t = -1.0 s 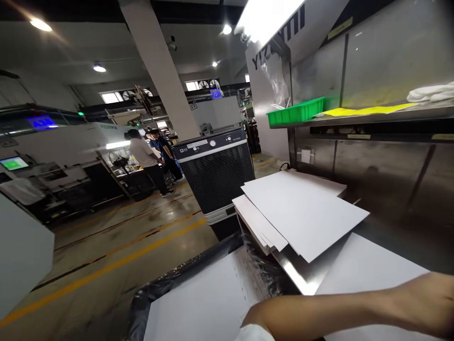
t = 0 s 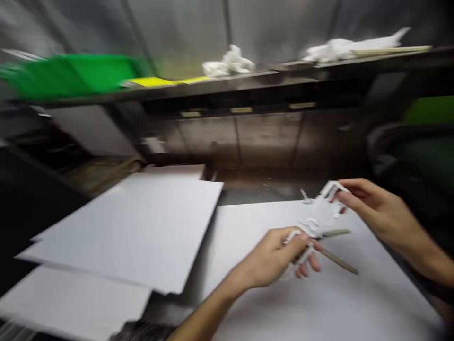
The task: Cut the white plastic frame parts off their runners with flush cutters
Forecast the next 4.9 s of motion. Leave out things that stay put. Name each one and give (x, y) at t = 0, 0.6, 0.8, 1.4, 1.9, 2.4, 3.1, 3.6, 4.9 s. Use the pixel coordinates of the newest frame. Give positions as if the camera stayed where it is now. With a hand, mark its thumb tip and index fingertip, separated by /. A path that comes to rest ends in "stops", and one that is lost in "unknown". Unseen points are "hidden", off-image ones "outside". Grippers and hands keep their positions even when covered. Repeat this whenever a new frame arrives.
flush cutters with beige handles: (333, 246) (333, 246) (333, 246) (344, 214) (347, 213) (358, 203) (366, 198) (366, 198) (365, 207)
white plastic frame part: (298, 252) (305, 254) (299, 230) (292, 225) (293, 226) (315, 245) (321, 255) (322, 251) (316, 257)
white plastic frame part: (327, 201) (322, 200) (308, 178) (294, 182) (291, 182) (316, 188) (331, 202) (332, 202) (342, 213)
white S-shaped plastic runner: (311, 226) (311, 227) (303, 202) (292, 199) (291, 200) (314, 216) (323, 232) (324, 231) (328, 236)
left hand: (316, 234)/(326, 253) (301, 225)/(325, 247) (292, 206)/(314, 215) (282, 204)/(299, 216) (283, 205)/(302, 220) (303, 220)/(320, 235) (315, 232)/(329, 250) (317, 230)/(330, 248) (320, 233)/(338, 258)
right hand: (341, 197)/(336, 190) (354, 191)/(332, 191) (343, 262)/(329, 223) (343, 225)/(343, 217) (342, 221)/(341, 224) (341, 210)/(341, 216) (348, 207)/(348, 216) (349, 208)/(349, 215) (342, 208)/(350, 198)

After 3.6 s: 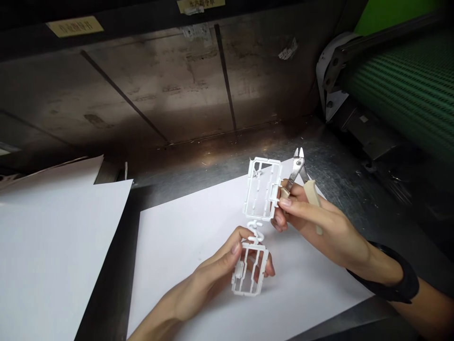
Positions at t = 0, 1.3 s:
flush cutters with beige handles: (302, 179) (302, 189)
white plastic frame part: (250, 269) (242, 280)
white plastic frame part: (262, 189) (276, 201)
left hand: (244, 239)/(264, 252) (247, 241)/(273, 262)
right hand: (280, 198)/(282, 208) (275, 196)/(286, 175)

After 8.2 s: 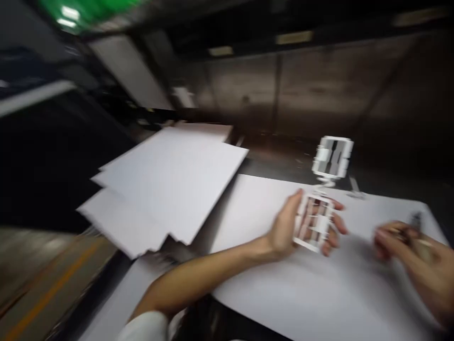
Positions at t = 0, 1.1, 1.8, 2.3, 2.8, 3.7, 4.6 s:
flush cutters with beige handles: (417, 239) (415, 239) (430, 241) (377, 247) (381, 254) (369, 259) (368, 234)
white plastic frame part: (314, 223) (338, 230) (341, 225) (340, 220) (339, 227) (333, 226) (316, 248)
white plastic frame part: (333, 157) (364, 163) (369, 157) (418, 189) (434, 208) (362, 212) (315, 190)
white S-shaped plastic runner: (324, 186) (349, 199) (348, 193) (365, 209) (371, 223) (352, 227) (339, 192)
left hand: (311, 185)/(351, 215) (324, 197)/(362, 234) (363, 214)/(335, 211) (367, 233)/(356, 233) (361, 237)/(352, 247) (349, 242)/(342, 254) (321, 192)/(321, 194)
right hand: (361, 226)/(365, 242) (386, 225)/(389, 243) (394, 227)/(400, 244) (366, 247)/(372, 255) (360, 251)/(370, 266) (353, 257)/(384, 290) (358, 237)/(349, 212)

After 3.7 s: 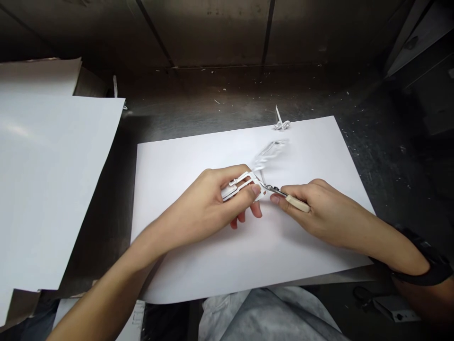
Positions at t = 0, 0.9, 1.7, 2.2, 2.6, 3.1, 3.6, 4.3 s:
flush cutters with beige handles: (287, 197) (285, 172) (293, 186) (293, 187) (290, 193) (292, 196) (288, 189) (307, 157)
white plastic frame part: (240, 186) (231, 218) stops
white plastic frame part: (270, 153) (219, 143) (236, 176) (241, 181) (243, 186) (244, 188) (244, 181) (225, 162)
white S-shaped plastic runner: (261, 176) (244, 136) (275, 153) (280, 161) (278, 166) (280, 170) (279, 151) (310, 57)
left hand: (262, 195)/(258, 210) (225, 143)/(229, 145) (265, 184)/(266, 184) (266, 180)/(272, 187) (269, 184)/(269, 200) (267, 188)/(265, 205) (270, 182)/(261, 191) (202, 118)/(249, 135)
right hand: (274, 202)/(299, 219) (276, 179)/(268, 156) (285, 190)/(293, 197) (279, 190)/(284, 202) (275, 196)/(282, 214) (275, 205)/(302, 213) (272, 190)/(296, 208) (312, 164)/(304, 153)

